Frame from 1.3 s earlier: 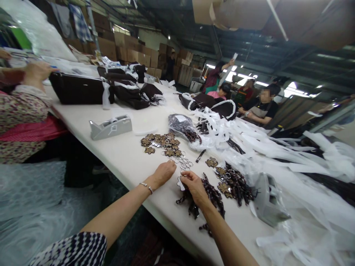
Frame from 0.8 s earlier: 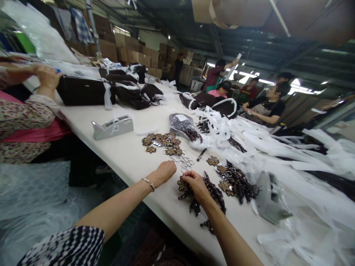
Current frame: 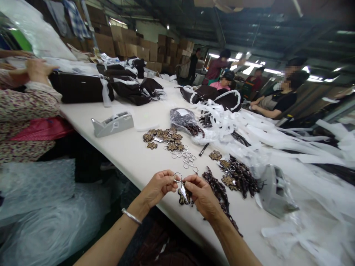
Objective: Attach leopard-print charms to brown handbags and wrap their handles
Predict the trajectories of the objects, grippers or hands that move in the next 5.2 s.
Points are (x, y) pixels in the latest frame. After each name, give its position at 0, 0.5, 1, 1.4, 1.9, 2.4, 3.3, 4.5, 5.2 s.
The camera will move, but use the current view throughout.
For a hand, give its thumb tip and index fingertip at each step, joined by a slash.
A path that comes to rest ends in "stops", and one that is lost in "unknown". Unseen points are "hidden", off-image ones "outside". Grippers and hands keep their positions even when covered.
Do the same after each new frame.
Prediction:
leopard-print flower charm: (184, 194) (186, 198) (188, 203) (186, 201) (191, 203) (190, 204) hidden hidden hidden
silver key ring: (177, 177) (182, 183) (183, 184) (183, 182) (185, 186) (186, 186) (183, 196) (185, 185) hidden
dark brown braided strap: hidden hidden hidden hidden hidden hidden (190, 192) (184, 195) (196, 200)
left hand: (177, 178)/(174, 178) (181, 185)/(178, 187) (183, 188)/(182, 190) (183, 184)/(182, 187) (185, 189)/(183, 189) (184, 192)/(183, 193) (182, 197)/(179, 199) (186, 187)/(182, 190) (190, 194)/(189, 199)
right hand: (187, 184)/(187, 181) (188, 187)/(188, 185) (189, 191)/(188, 188) (189, 189)/(188, 187) (189, 189)/(186, 189) (190, 190)/(185, 187) (213, 170)/(213, 171) (190, 187)/(185, 184) (193, 193)/(188, 195)

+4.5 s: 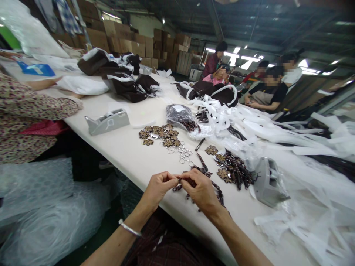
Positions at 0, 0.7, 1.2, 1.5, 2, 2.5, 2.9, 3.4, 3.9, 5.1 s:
leopard-print flower charm: hidden hidden hidden hidden hidden (202, 184) (208, 161) (211, 146) (225, 139) (226, 133)
dark brown braided strap: (177, 188) (189, 192) (183, 194) (198, 195) (200, 195) (199, 185) hidden hidden hidden hidden
left hand: (179, 180)/(176, 183) (183, 187)/(183, 192) (184, 190)/(182, 192) (188, 195)/(185, 193) (190, 192)/(185, 194) (194, 185)/(192, 182) (176, 168)/(177, 164) stops
right hand: (184, 180)/(179, 178) (186, 186)/(182, 187) (189, 192)/(182, 191) (193, 195)/(188, 194) (192, 194)/(189, 192) (210, 181)/(207, 180) (226, 149)/(223, 148) (212, 150)/(213, 148) (223, 136)/(224, 138) (226, 135)/(227, 137)

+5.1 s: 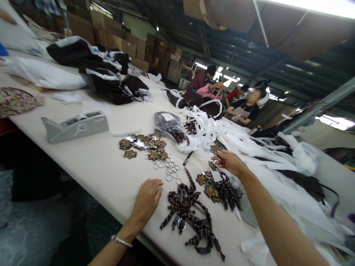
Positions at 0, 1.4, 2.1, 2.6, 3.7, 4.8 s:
leopard-print flower charm: (130, 154) (132, 154) (138, 158) hidden (153, 148) (164, 206)
dark brown braided strap: hidden hidden hidden hidden (192, 180) (176, 200)
left hand: (160, 189)/(163, 185) (131, 163)/(136, 158) (136, 162)/(136, 160) (142, 163)/(141, 160) (148, 163)/(155, 158) (171, 200)/(170, 201)
right hand: (216, 152)/(217, 155) (171, 197)/(169, 192) (176, 191)/(175, 189) (177, 191)/(176, 187) (203, 168)/(202, 169) (193, 183)/(190, 186)

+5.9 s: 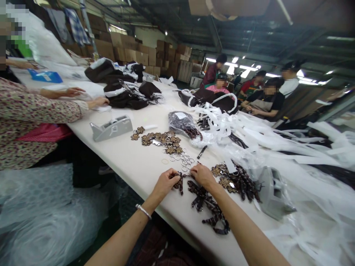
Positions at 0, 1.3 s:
leopard-print flower charm: (176, 183) (208, 190)
left hand: (180, 177)/(179, 178) (195, 167)/(193, 165)
right hand: (192, 172)/(191, 174) (206, 182)/(205, 181)

